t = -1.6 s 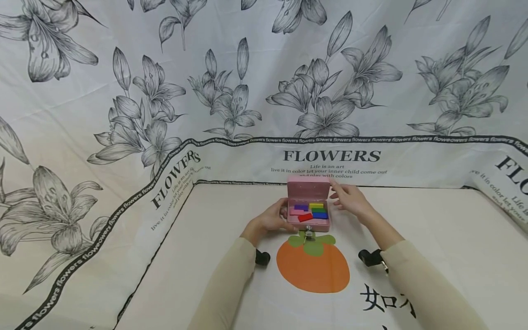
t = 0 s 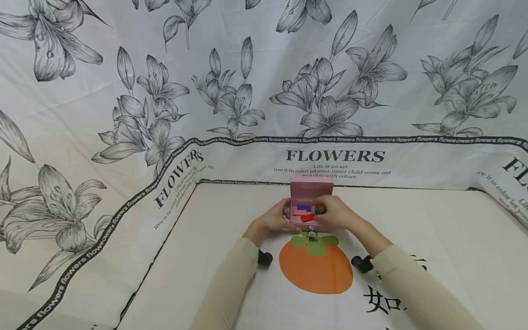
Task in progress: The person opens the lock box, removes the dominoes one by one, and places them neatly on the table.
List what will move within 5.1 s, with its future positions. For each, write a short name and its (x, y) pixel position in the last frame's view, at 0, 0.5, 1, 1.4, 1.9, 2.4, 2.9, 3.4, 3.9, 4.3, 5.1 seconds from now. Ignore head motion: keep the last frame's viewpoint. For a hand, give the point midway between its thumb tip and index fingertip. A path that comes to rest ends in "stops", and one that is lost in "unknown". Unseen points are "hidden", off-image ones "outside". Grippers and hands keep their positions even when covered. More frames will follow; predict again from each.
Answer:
right hand: (321, 211) (317, 216) (313, 217) (315, 215) (313, 218) (313, 218) (313, 216) (314, 216) (312, 217) (311, 216) (314, 211)

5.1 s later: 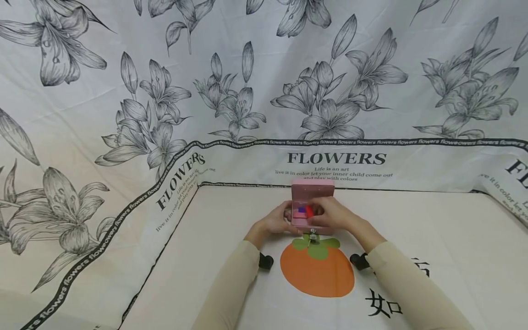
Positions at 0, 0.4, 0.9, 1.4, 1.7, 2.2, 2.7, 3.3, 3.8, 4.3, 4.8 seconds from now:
red domino: (309, 211) (317, 208) (328, 208) (338, 211) (339, 213) (340, 217) (341, 218) (340, 220) (340, 220) (340, 220) hidden
right hand: (315, 214) (324, 209) (335, 209) (344, 213) (345, 216) (345, 219) (346, 220) (351, 221) (352, 217) (340, 214) (326, 215)

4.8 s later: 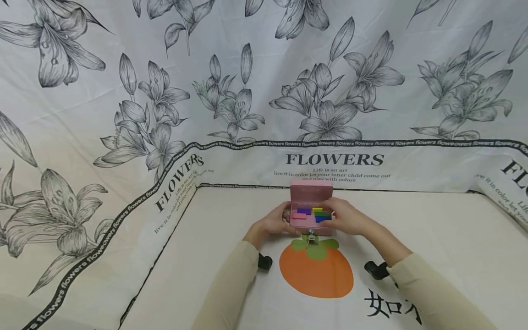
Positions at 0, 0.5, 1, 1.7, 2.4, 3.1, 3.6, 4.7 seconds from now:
right hand: (325, 216) (319, 218) (314, 218) (312, 216) (310, 221) (307, 219) (304, 219) (307, 214)

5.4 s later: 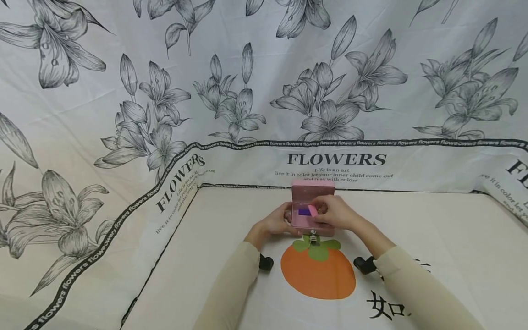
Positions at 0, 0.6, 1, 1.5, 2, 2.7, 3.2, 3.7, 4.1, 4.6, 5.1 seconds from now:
pink domino: (313, 211) (328, 212) (337, 214) (348, 217) (350, 220) (351, 221) (350, 220) (350, 220) (351, 221) (351, 221) hidden
right hand: (319, 212) (333, 213) (342, 216) (352, 220) (355, 222) (355, 222) (355, 222) (355, 222) (361, 223) (353, 220) (335, 217)

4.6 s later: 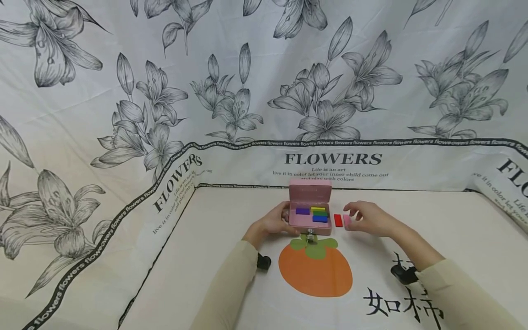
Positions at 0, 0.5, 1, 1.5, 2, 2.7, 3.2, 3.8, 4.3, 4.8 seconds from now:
blue domino: (320, 219) (320, 219) (320, 219) (319, 218) (317, 220) (313, 220) (309, 219) (306, 219) stops
right hand: (350, 219) (332, 216) (327, 219) (329, 221) (328, 220) (324, 221) (320, 221) (317, 221) (314, 220) (312, 220)

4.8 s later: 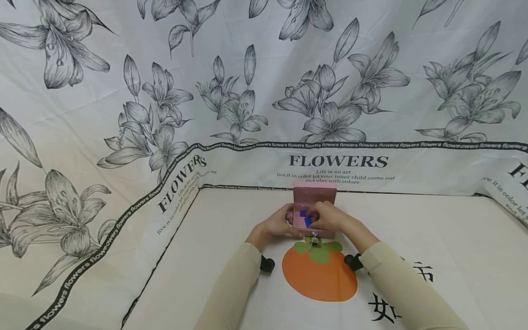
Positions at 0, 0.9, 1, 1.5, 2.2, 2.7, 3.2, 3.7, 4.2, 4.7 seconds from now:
blue domino: (308, 221) (306, 220) (306, 220) (304, 219) (311, 213) (322, 213) (334, 215) (348, 216) (359, 221) (363, 222)
right hand: (316, 223) (312, 222) (311, 223) (310, 220) (318, 214) (328, 213) (339, 215) (351, 219) (362, 224) (368, 224)

